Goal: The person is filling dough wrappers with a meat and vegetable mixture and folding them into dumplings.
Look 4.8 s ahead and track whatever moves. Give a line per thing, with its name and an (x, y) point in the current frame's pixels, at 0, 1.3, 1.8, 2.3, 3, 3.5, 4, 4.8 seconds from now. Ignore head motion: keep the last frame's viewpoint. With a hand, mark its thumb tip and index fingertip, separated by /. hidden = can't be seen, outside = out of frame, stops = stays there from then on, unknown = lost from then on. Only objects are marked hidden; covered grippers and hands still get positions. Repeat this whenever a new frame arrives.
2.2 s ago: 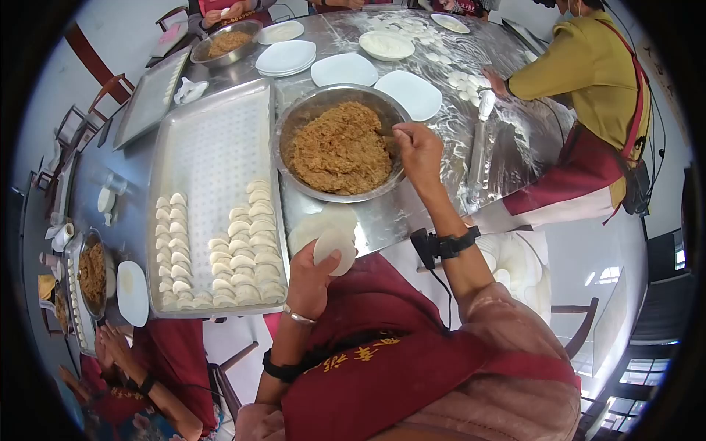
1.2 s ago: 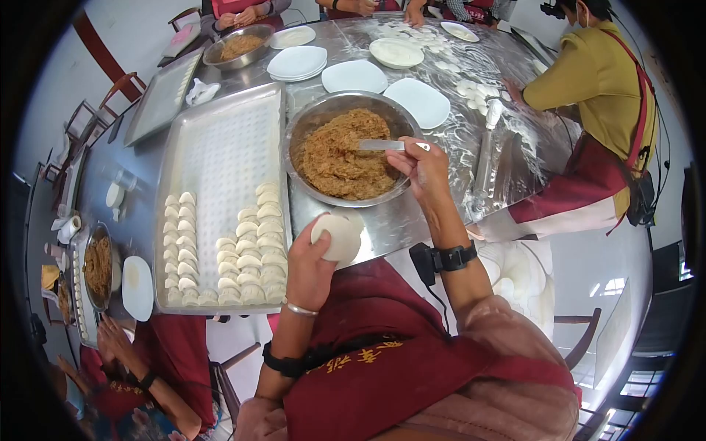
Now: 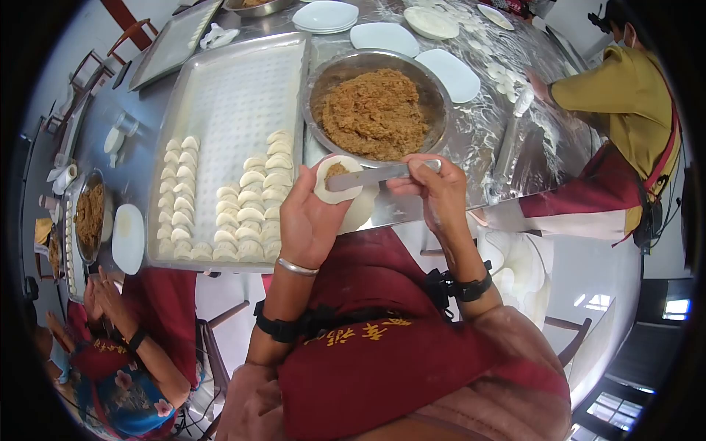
flat metal filling spatula: (381, 174) (435, 124) (419, 123) (359, 182) (387, 191) (393, 187) (398, 188) (418, 153)
round dough dumpling wrapper: (339, 179) (340, 180) (337, 179) (329, 173) (343, 193) (351, 201) stops
left hand: (299, 165)/(337, 156) (303, 169)/(332, 160) (301, 168)/(331, 159) (294, 162)/(325, 151) (306, 176)/(343, 167) (319, 182)/(356, 178) (314, 180)/(352, 176) unknown
right hand: (415, 160)/(404, 161) (460, 127)/(456, 124) (452, 131)/(443, 127) (390, 203)/(383, 194) (426, 176)/(413, 175) (429, 172)/(417, 171) (432, 177)/(420, 175) (422, 159)/(431, 138)

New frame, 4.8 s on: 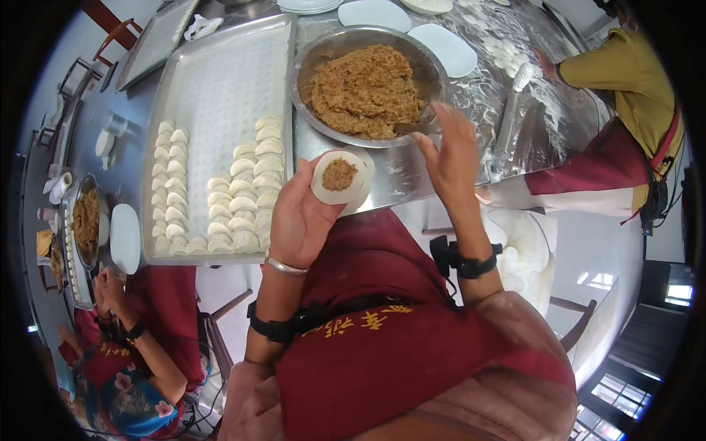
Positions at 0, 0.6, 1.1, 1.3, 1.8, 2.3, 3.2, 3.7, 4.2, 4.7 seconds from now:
round dough dumpling wrapper: (345, 181) (348, 179) (339, 161) (332, 153) (338, 157) (346, 163) (347, 170) (345, 179) (344, 166) (346, 169)
right hand: (418, 134)/(427, 112) (362, 186)/(361, 173) (351, 159)/(358, 121) (354, 160)/(356, 137) (354, 158)/(357, 147) (353, 167)/(354, 143) (354, 174)/(354, 156) (356, 182)/(350, 161) (361, 171)/(363, 161) (355, 179)/(356, 153)

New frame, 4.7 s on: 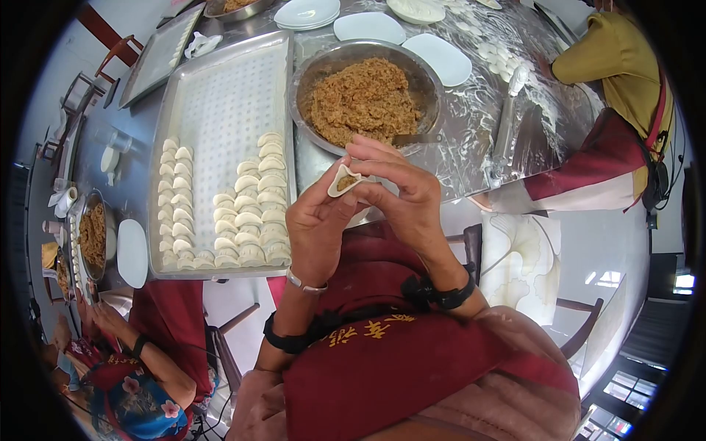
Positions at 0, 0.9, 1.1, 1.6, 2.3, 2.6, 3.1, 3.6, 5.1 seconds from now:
round dough dumpling wrapper: (345, 182) (352, 191) (354, 192) (355, 194) (353, 196) (352, 197) (350, 199) (350, 196) (352, 207)
left hand: (352, 192)/(346, 159) (357, 200)/(360, 168) (362, 203)/(348, 158) (358, 200)/(339, 161) (362, 214)/(356, 172) (362, 215)/(356, 175) (357, 208)/(351, 177) (311, 189)/(345, 168) (305, 187)/(347, 178)
right hand: (355, 192)/(354, 167) (354, 203)/(350, 185) (353, 203)/(348, 180) (352, 203)/(349, 188) (350, 217)/(341, 201) (344, 218)/(340, 203) (340, 213)/(330, 187) (343, 199)/(335, 165) (349, 207)/(343, 196)

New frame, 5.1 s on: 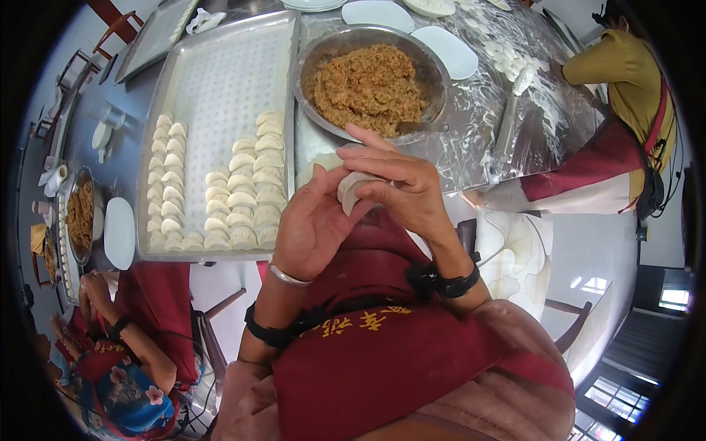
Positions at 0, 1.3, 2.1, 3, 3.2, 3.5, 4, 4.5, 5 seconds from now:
round dough dumpling wrapper: (357, 190) (350, 188) hidden (331, 181) (317, 184) (218, 170) (221, 154) stops
left hand: (309, 166)/(354, 160) (355, 193)/(357, 162) (357, 204)/(366, 192) (327, 191)/(336, 159) (312, 193)/(321, 164) (223, 175)/(219, 153) (220, 159)/(223, 144) (217, 159)/(224, 146) (232, 159)/(230, 141)
right hand: (356, 189)/(349, 177) (352, 190)/(347, 178) (347, 207)/(339, 191) (328, 187)/(332, 154) (322, 188)/(320, 161) (351, 179)/(348, 162) (369, 180)/(363, 170) (392, 182)/(390, 172) (332, 186)/(329, 170)

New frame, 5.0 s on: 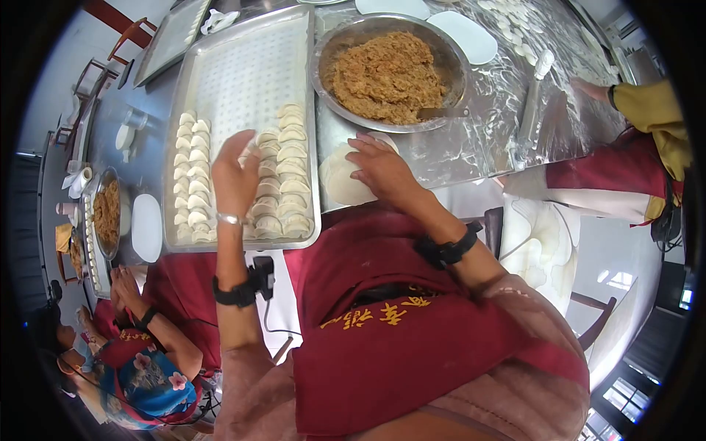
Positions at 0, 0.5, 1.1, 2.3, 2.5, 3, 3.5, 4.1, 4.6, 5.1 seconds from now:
flat metal filling spatula: (442, 112) (442, 112) (442, 112) (446, 53) (431, 56) (430, 72) (426, 77) (403, 122) (427, 119) (443, 88)
round dough dumpling wrapper: (347, 176) (347, 173) (375, 174) (381, 182) (378, 182) (375, 172) (356, 117) (349, 121) (359, 134) (360, 139)
left hand: (254, 151)/(251, 134) (326, 182)/(326, 164) (364, 170)/(374, 176) (373, 177)/(390, 163) (368, 176)/(385, 162) (361, 163)/(379, 150) (326, 106)/(352, 90) (308, 109)/(347, 95) (321, 123)/(355, 111) (322, 128)/(352, 120)
right hand: (355, 175)/(351, 158) (358, 177)/(357, 166) (375, 176)/(373, 157) (457, 57)/(456, 51) (443, 59)/(439, 53) (449, 67)/(442, 67) (459, 74)/(447, 71) (444, 131)/(435, 120) (465, 107)/(454, 105) (466, 85)/(460, 84)

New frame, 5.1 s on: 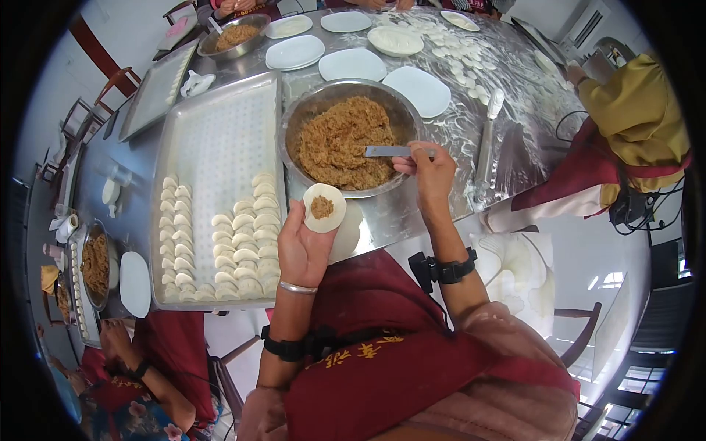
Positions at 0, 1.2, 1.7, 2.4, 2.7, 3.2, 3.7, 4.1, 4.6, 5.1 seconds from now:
flat metal filling spatula: (395, 151) (322, 205) (359, 203) (369, 203) (368, 208) (392, 173) stops
round dough dumpling wrapper: (323, 207) (305, 192) (320, 214) (320, 225) (328, 225) (325, 224) (329, 224) (330, 223) (324, 211) (321, 209)
left hand: (290, 201)/(315, 190) (267, 182)/(298, 171) (283, 204)/(321, 192) (285, 212)/(322, 203) (291, 215)/(327, 206) (306, 221)/(322, 205) (307, 218)/(326, 202) (342, 234)/(342, 206) (330, 213)/(326, 191) (323, 213)/(316, 193)
right hand: (416, 144)/(411, 144) (355, 235)/(339, 227) (396, 183)/(384, 184) (403, 184)/(392, 185) (400, 184)/(393, 186) (400, 171)/(404, 164) (348, 244)/(340, 234) (345, 223)/(345, 213) (336, 205)/(337, 185) (339, 209)/(339, 192)

